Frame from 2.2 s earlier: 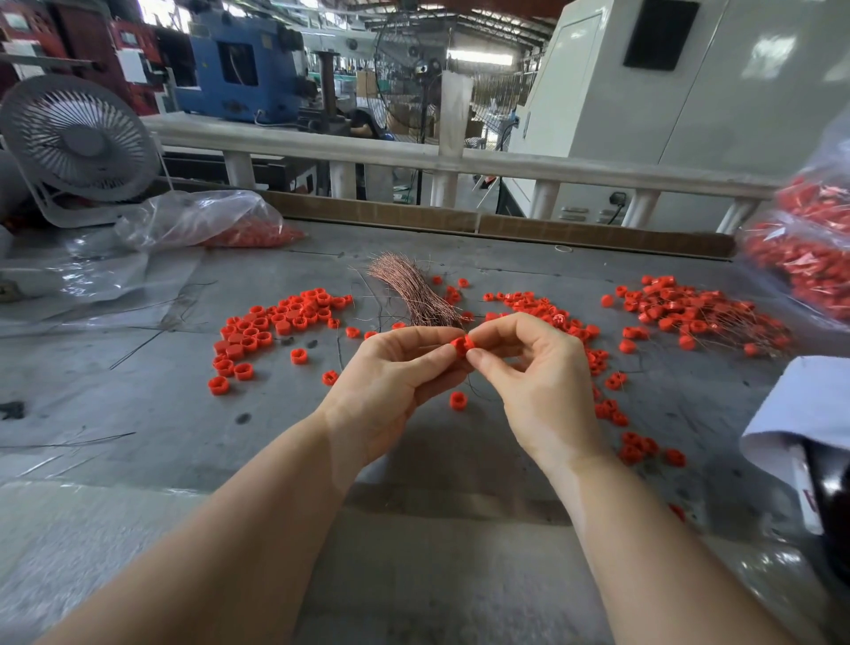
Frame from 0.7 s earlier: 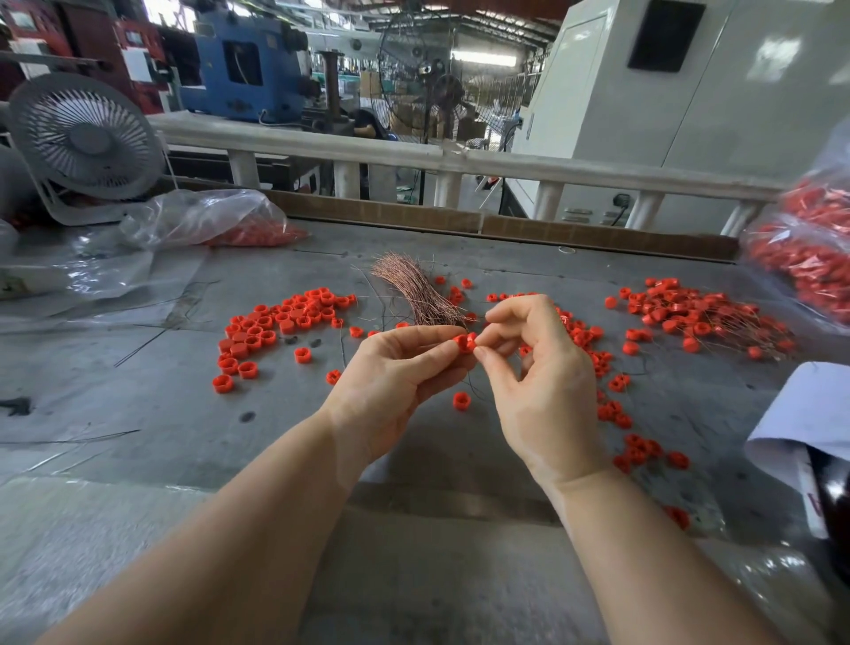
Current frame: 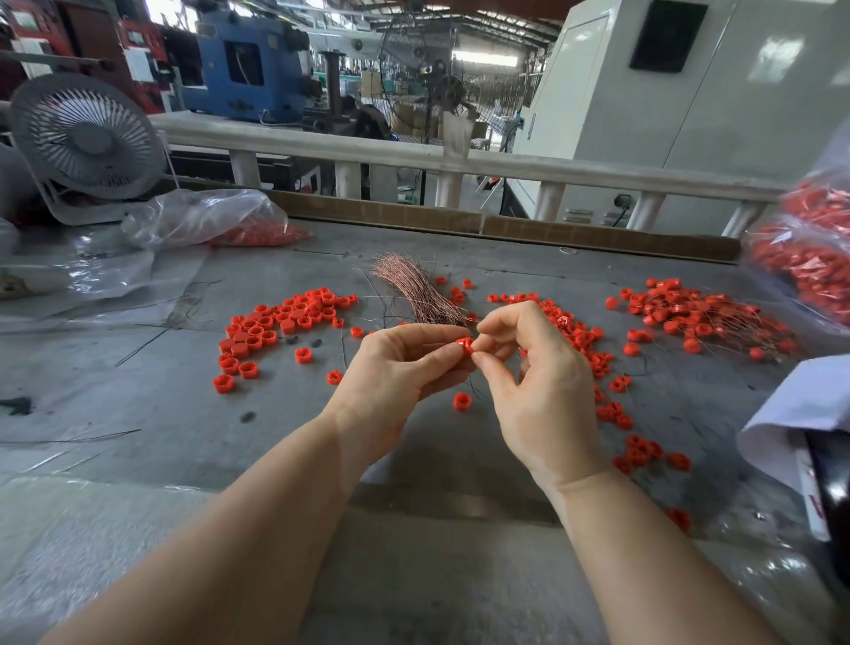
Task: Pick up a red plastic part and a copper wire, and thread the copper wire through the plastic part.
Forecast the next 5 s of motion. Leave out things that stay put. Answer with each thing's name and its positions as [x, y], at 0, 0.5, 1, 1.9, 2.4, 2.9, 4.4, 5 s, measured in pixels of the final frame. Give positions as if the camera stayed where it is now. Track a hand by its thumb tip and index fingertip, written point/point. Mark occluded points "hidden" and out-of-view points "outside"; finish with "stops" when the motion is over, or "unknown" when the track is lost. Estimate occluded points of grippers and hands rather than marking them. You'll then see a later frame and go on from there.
thin copper wire: [475, 375] [475, 375] [476, 375] [476, 373] [477, 376] [467, 372] [453, 390] [457, 376]
left hand: [460, 351]/[473, 334] [461, 349]/[474, 334] [462, 345]/[472, 329] [464, 347]/[476, 333] [460, 350]/[475, 340] [466, 353]/[482, 341] [465, 357]/[481, 350] [458, 339]/[490, 351]
right hand: [476, 347]/[478, 330] [472, 347]/[474, 336] [476, 343]/[472, 343] [479, 346]/[473, 346] [474, 347]/[469, 350] [477, 346]/[472, 348] [471, 364]/[478, 357] [477, 350]/[485, 358]

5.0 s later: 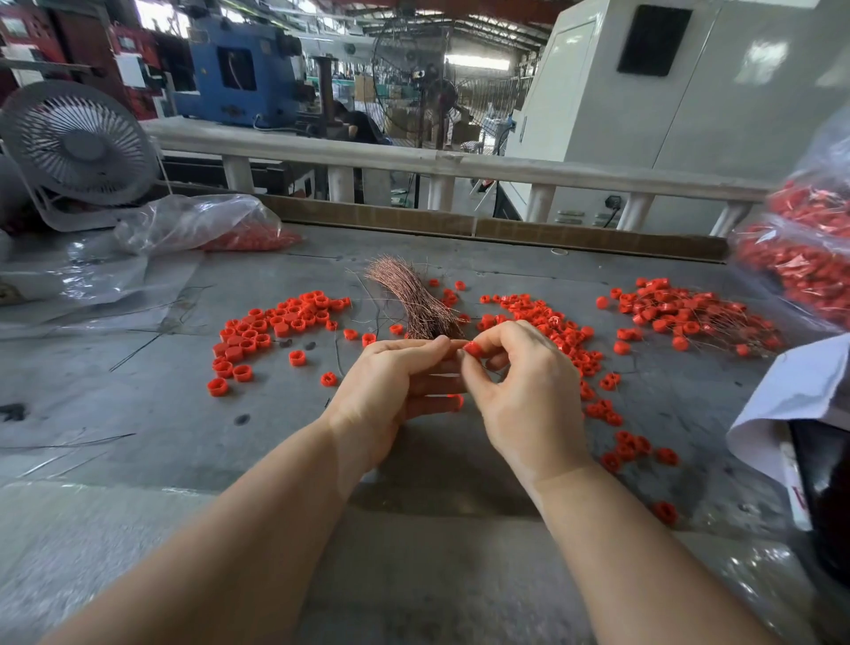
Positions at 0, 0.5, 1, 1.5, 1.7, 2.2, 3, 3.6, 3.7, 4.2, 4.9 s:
red plastic part: [471, 350] [467, 352] [469, 348] [457, 347] [460, 347] [439, 348] [450, 344] [459, 340] stops
thin copper wire: [448, 375] [452, 372] [465, 376] [484, 362] [474, 358] [460, 351] [460, 354] [467, 359] [468, 360] [463, 366] [454, 372]
left hand: [448, 339]/[480, 349] [462, 350]/[476, 351] [470, 354]/[477, 342] [463, 359]/[464, 337] [466, 359]/[469, 335] [454, 353]/[463, 344] [452, 360]/[456, 352] [455, 350]/[480, 341] [453, 345]/[474, 337] [454, 345]/[476, 337] [458, 344]/[465, 338]
right hand: [467, 349]/[474, 356] [468, 355]/[473, 357] [470, 356]/[478, 351] [465, 357]/[468, 347] [472, 354]/[470, 348] [466, 355]/[463, 351] [476, 350]/[467, 350] [470, 337]/[464, 334] [471, 335]/[465, 332] [470, 337]/[462, 334] [455, 347]/[457, 339]

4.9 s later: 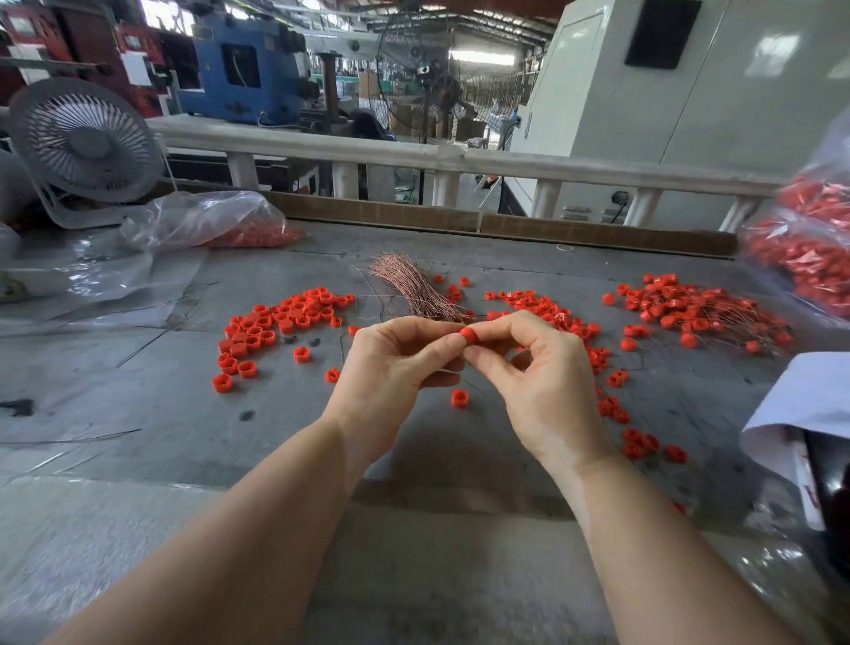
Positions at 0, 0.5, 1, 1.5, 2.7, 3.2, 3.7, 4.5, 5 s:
thin copper wire: [458, 370] [458, 371] [476, 341] [482, 342] [471, 328] [470, 327] [469, 329] [469, 323] [438, 342]
left hand: [463, 341]/[470, 335] [462, 344]/[463, 345] [464, 338]/[480, 319] [468, 341]/[483, 323] [460, 346]/[470, 330] [456, 346]/[465, 325] [460, 348]/[463, 329] [467, 351]/[469, 322] [477, 347]/[477, 325]
right hand: [459, 344]/[462, 336] [457, 348]/[461, 344] [464, 339]/[468, 333] [469, 343]/[472, 334] [472, 330]/[466, 328] [475, 329]/[469, 329] [471, 328]/[468, 330] [477, 328]/[469, 326] [480, 329]/[472, 329]

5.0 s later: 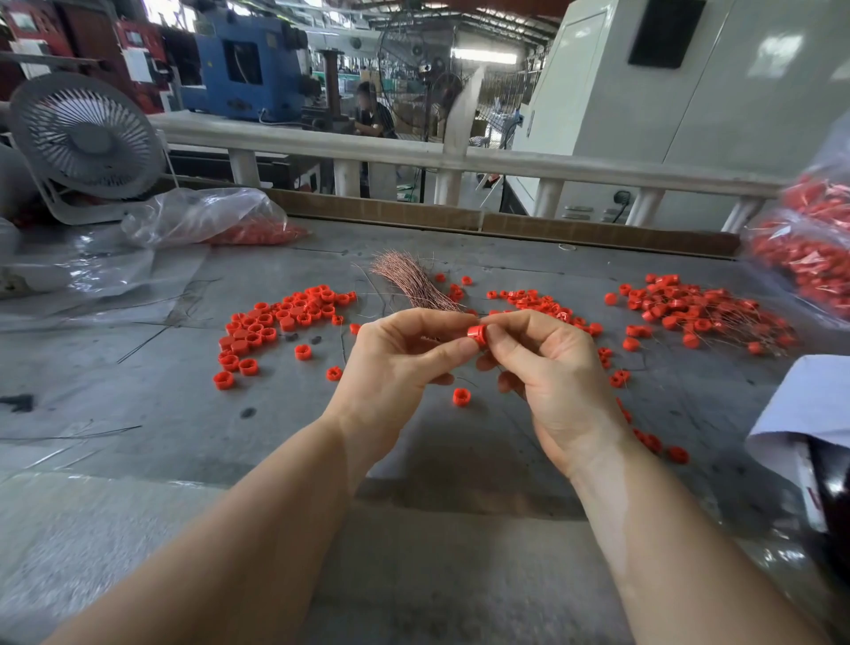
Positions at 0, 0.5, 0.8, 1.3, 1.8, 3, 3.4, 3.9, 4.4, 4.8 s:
red plastic part: [477, 335] [478, 336] [478, 334] [476, 337] hidden [484, 370] [464, 353] hidden hidden hidden
thin copper wire: [441, 340] [441, 340] [440, 339] [449, 343] [475, 335] [479, 357] [439, 385] [465, 348] stops
left hand: [480, 346]/[481, 324] [482, 351]/[479, 333] [481, 346]/[484, 329] [481, 350]/[483, 334] [472, 342]/[478, 304] [480, 363]/[479, 354] [457, 345]/[472, 339] [456, 337]/[468, 341] [448, 347]/[463, 354] [461, 345]/[473, 356]
right hand: [483, 328]/[476, 328] [480, 330]/[470, 327] [486, 326]/[472, 327] [477, 336]/[457, 346] [479, 329]/[477, 359] [464, 368]/[470, 348] [468, 358]/[458, 346] [474, 347]/[462, 331] [468, 354]/[458, 339] [464, 358]/[452, 345]

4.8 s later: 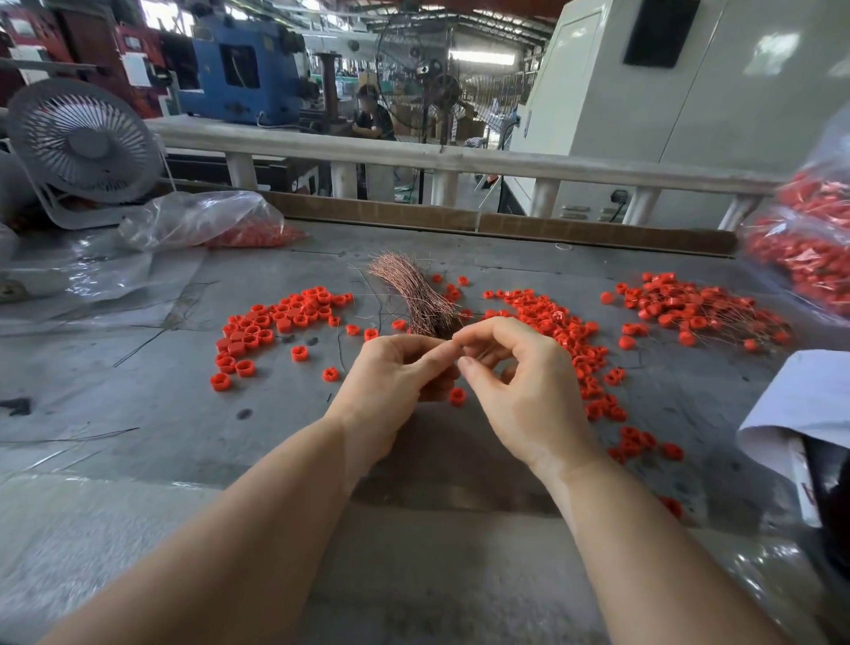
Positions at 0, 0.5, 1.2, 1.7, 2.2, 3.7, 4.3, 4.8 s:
red plastic part: hidden [469, 339] [464, 330] [465, 328] [471, 342] [452, 336] [463, 335] [463, 332]
thin copper wire: [458, 351] [479, 329] [456, 370] [453, 357] [456, 374] [471, 337] [468, 325] [470, 342]
left hand: [456, 345]/[468, 356] [468, 355]/[490, 338] [463, 337]/[478, 340] [458, 337]/[468, 323] [457, 350]/[468, 345] [455, 348]/[466, 318] [461, 347]/[467, 325] [463, 343]/[470, 327]
right hand: [459, 358]/[446, 345] [478, 335]/[474, 331] [466, 345]/[458, 333] [457, 336]/[457, 327] [455, 351]/[465, 352] [469, 345]/[469, 337] [465, 341]/[465, 329] [471, 327]/[462, 326]

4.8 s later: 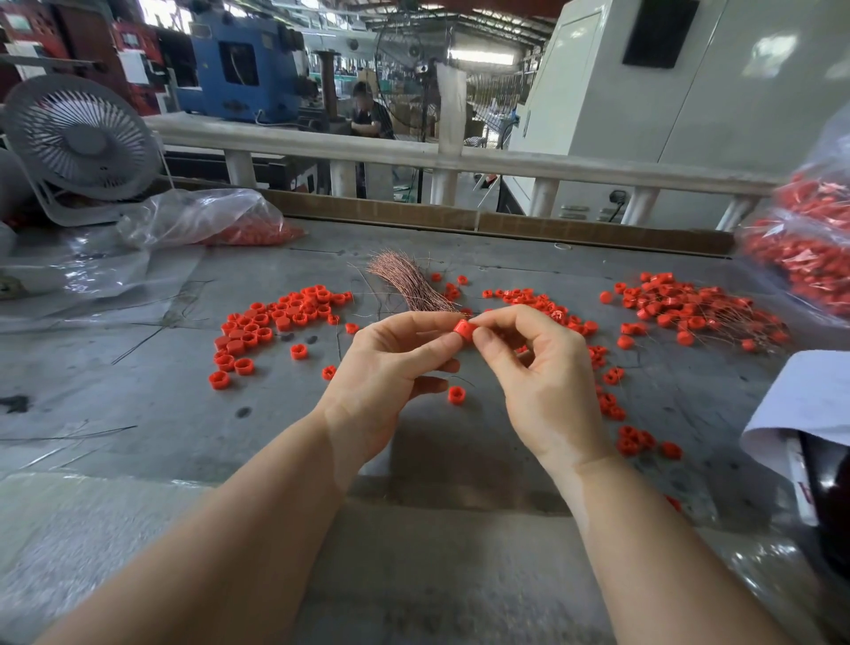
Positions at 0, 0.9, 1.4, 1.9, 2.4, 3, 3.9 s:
thin copper wire: [470, 340] [469, 351] [469, 343] [465, 329] [461, 317] [467, 328] [470, 387]
left hand: [464, 341]/[470, 325] [463, 344]/[462, 338] [463, 337]/[464, 334] [471, 291]/[486, 291] [447, 321]/[452, 317] [459, 323]/[462, 326] [478, 341]/[488, 330]
right hand: [472, 325]/[462, 325] [475, 329]/[462, 333] [474, 327]/[464, 332] [467, 297]/[462, 300] [467, 327]/[462, 314] [467, 321]/[461, 320] [456, 323]/[435, 320]

